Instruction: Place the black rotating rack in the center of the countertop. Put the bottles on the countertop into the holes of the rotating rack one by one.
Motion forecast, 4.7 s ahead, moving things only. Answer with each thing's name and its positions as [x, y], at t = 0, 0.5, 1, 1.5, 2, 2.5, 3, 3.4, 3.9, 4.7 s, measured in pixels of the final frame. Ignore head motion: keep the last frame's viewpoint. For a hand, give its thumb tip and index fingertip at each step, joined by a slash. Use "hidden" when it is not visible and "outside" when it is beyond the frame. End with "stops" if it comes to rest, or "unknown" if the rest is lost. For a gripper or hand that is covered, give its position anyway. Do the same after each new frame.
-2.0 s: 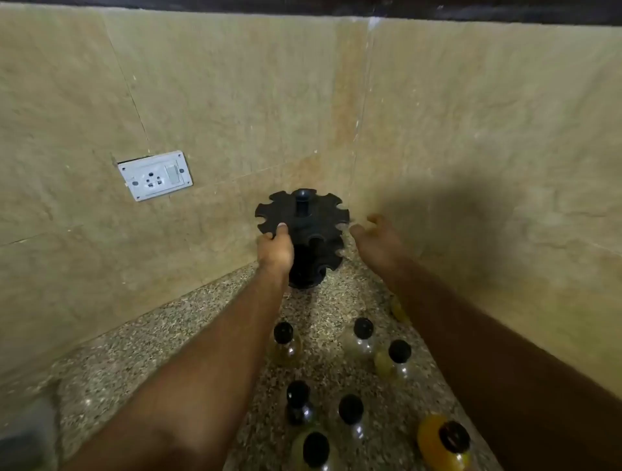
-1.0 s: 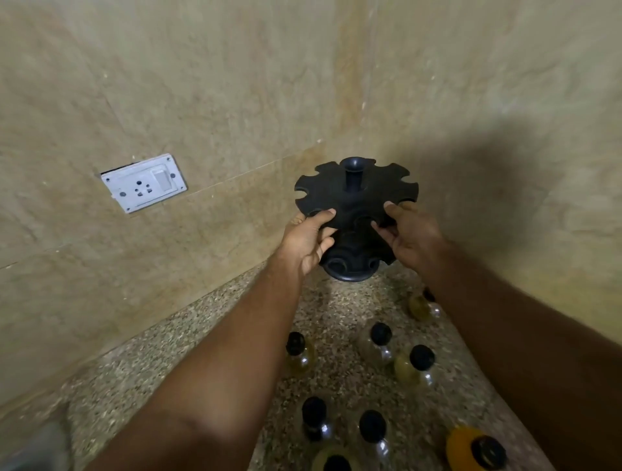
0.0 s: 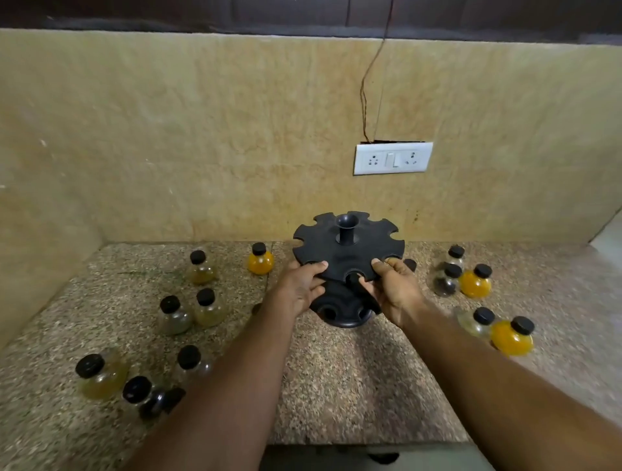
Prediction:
black rotating rack: [347, 264] [349, 274] [348, 275] [348, 275] [348, 275] [352, 274] [357, 271] stops
pale yellow round bottle: [476, 323] [476, 323] [476, 323] [487, 323] [475, 318] [399, 322] [380, 318] [344, 344] stops
orange round bottle: [511, 336] [511, 336] [511, 336] [511, 336] [511, 336] [511, 336] [511, 336] [511, 336] [511, 336] [487, 324]
left hand: [328, 265]/[324, 256] [334, 281]/[328, 272] [409, 344]/[399, 326] [454, 352]/[439, 316] [441, 318]/[414, 308] [376, 317]/[390, 326] [374, 314]/[390, 329] [400, 332]/[410, 337] [479, 348]/[463, 324] [450, 300]/[439, 298]
right hand: [372, 261]/[373, 261] [375, 281]/[377, 283] [432, 306]/[433, 302] [474, 327]/[495, 310] [472, 316]/[479, 303] [409, 324]/[401, 301] [385, 313]/[382, 294] [409, 319]/[406, 303] [505, 343]/[513, 343] [492, 318]/[500, 306]

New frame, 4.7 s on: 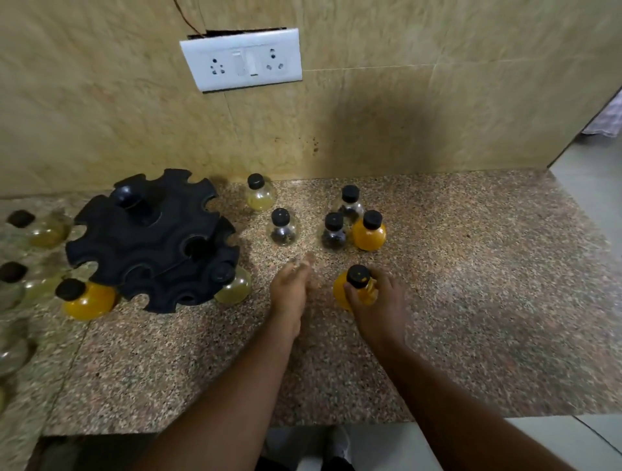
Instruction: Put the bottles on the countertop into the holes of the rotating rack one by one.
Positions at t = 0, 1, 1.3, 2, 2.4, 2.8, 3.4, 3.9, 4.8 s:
orange round bottle: [355, 287] [223, 295] [220, 296] [177, 320] stops
clear bottle with dark contents: [283, 226] [283, 226] [283, 226] [283, 226] [284, 228] [284, 226] [265, 245] [215, 288] [217, 285]
left hand: [308, 262]/[302, 259] [184, 303]/[202, 307] [182, 304]/[203, 305] [251, 291]/[262, 294] [306, 306]/[277, 257] [301, 302]/[272, 245] [241, 259]/[252, 258] [180, 302]/[200, 302] [242, 291]/[253, 294]
right hand: [348, 286]/[368, 268] [213, 299]/[215, 271] [209, 295]/[211, 265] [246, 268]/[253, 245] [278, 240]/[300, 210] [275, 227]/[282, 209] [256, 248]/[261, 226] [208, 297]/[207, 266] [249, 276]/[259, 245]

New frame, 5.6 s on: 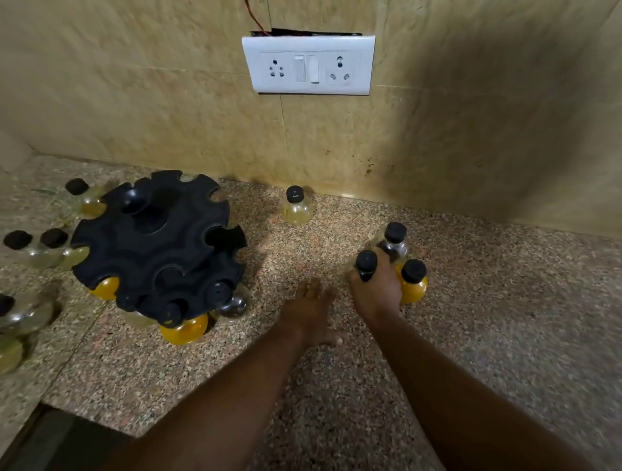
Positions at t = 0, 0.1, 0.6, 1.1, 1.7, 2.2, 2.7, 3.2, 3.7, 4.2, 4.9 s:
black rotating rack: [158, 245] [158, 245] [158, 245] [163, 249] [155, 248] [182, 237] stops
round bottle with black contents: [364, 266] [363, 266] [301, 274] [228, 299] [221, 298] [195, 315] stops
orange round bottle: [412, 282] [412, 282] [412, 282] [412, 282] [412, 282] [412, 282] [412, 282] [406, 280] [366, 275] [272, 295] [240, 304]
left hand: [341, 340]/[332, 283] [338, 337]/[332, 284] [257, 275]/[267, 275] [207, 304]/[222, 304] [191, 308]/[205, 320] [224, 316]/[236, 324] [336, 311]/[333, 291] [372, 339]/[364, 282] [320, 261]/[309, 261] [232, 291]/[245, 295] [204, 307]/[216, 317]
right hand: [352, 270]/[369, 251] [353, 270]/[366, 253] [292, 279]/[303, 255] [219, 308]/[227, 275] [208, 306]/[217, 278] [244, 303]/[260, 273] [366, 301]/[396, 292] [397, 278]/[428, 263] [356, 277]/[376, 256] [261, 306]/[269, 274] [219, 306]/[231, 275]

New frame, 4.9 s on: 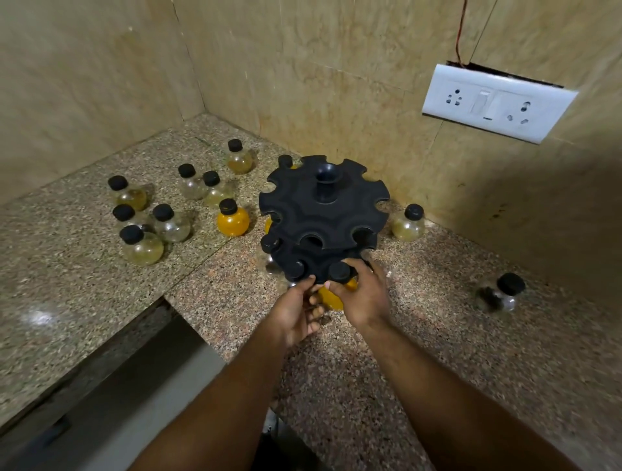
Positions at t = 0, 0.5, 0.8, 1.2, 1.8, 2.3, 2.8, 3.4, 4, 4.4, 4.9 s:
orange round bottle: [337, 288] [297, 284] stops
clear bottle with dark bits: [503, 293] [503, 293] [503, 293] [503, 293] [474, 288] [367, 281] [341, 276] [339, 275] [289, 228] stops
left hand: [314, 276]/[322, 289] [367, 306]/[365, 326] [430, 333]/[428, 308] [455, 350]/[461, 294] [432, 271]/[417, 268] [349, 272]/[366, 281] [324, 276]/[333, 290] [326, 276]/[331, 289] [384, 297]/[389, 304] [426, 251]/[399, 223] [429, 226]/[423, 208]
right hand: [327, 281]/[344, 259] [372, 290]/[389, 269] [449, 302]/[488, 295] [492, 295]/[534, 295] [467, 284]/[492, 277] [365, 285]/[377, 262] [333, 281]/[346, 256] [330, 280]/[348, 250] [405, 284]/[420, 267] [420, 289]/[452, 274] [411, 284]/[449, 265]

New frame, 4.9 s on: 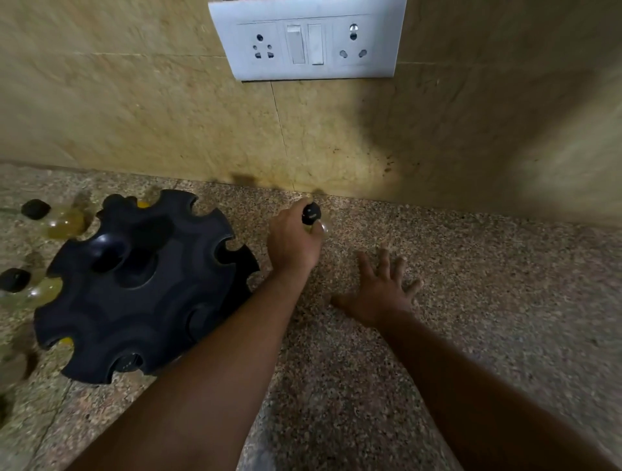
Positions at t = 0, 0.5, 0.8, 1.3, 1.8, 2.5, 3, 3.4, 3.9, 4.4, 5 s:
black rotating rack: [144, 282] [144, 282] [156, 292] [158, 291] [168, 285] [190, 268] [188, 268] [188, 268] [188, 268] [188, 268] [200, 257]
pale yellow round bottle: [309, 219] [336, 279] [310, 297] [245, 340] [249, 332] [181, 322] stops
orange round bottle: [64, 343] [64, 343] [64, 343] [64, 343] [64, 343] [64, 343] [64, 343] [61, 322] [79, 352] [180, 390] [212, 355]
left hand: [319, 218]/[306, 198] [342, 287]/[311, 261] [253, 319]/[266, 322] [193, 369]/[214, 373] [195, 367]/[208, 382] [137, 359]/[152, 357] [60, 352]/[15, 352] [56, 332]/[37, 301] [75, 358]/[54, 340] [134, 368]/[141, 381] [178, 339]/[171, 365]
right hand: [328, 292]/[362, 246] [332, 285]/[334, 269] [289, 321]/[297, 286] [212, 377]/[219, 328] [213, 371]/[233, 316] [196, 405]/[198, 352] [102, 433]/[108, 379] [84, 428]/[108, 356] [74, 388]/[98, 352] [150, 405]/[177, 371] [192, 362]/[214, 329]

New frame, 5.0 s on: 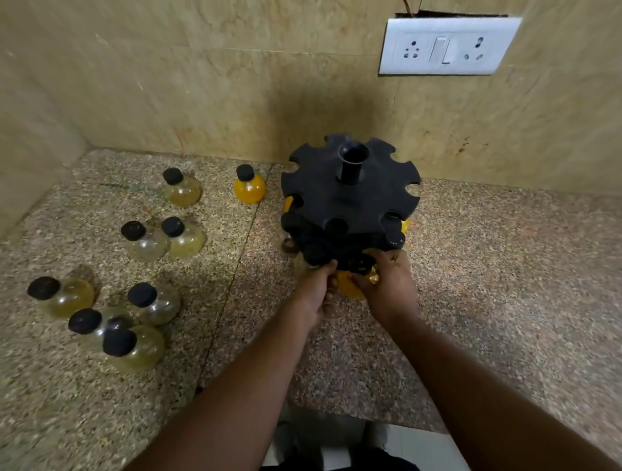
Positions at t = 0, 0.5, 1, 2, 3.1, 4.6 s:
black rotating rack: [350, 199] [349, 198] [355, 195] [355, 195] [347, 189] [335, 201]
yellow-green round bottle: [134, 348] [134, 348] [134, 348] [146, 342] [332, 242] [300, 220]
left hand: [334, 263]/[336, 279] [331, 262]/[342, 272] [265, 323]/[280, 334] [153, 337]/[127, 329] [342, 246]/[327, 213] [170, 321]/[145, 322]
right hand: [353, 276]/[367, 252] [343, 269]/[367, 251] [286, 326]/[299, 300] [196, 368]/[218, 313] [362, 215]/[357, 224] [192, 327]/[211, 296]

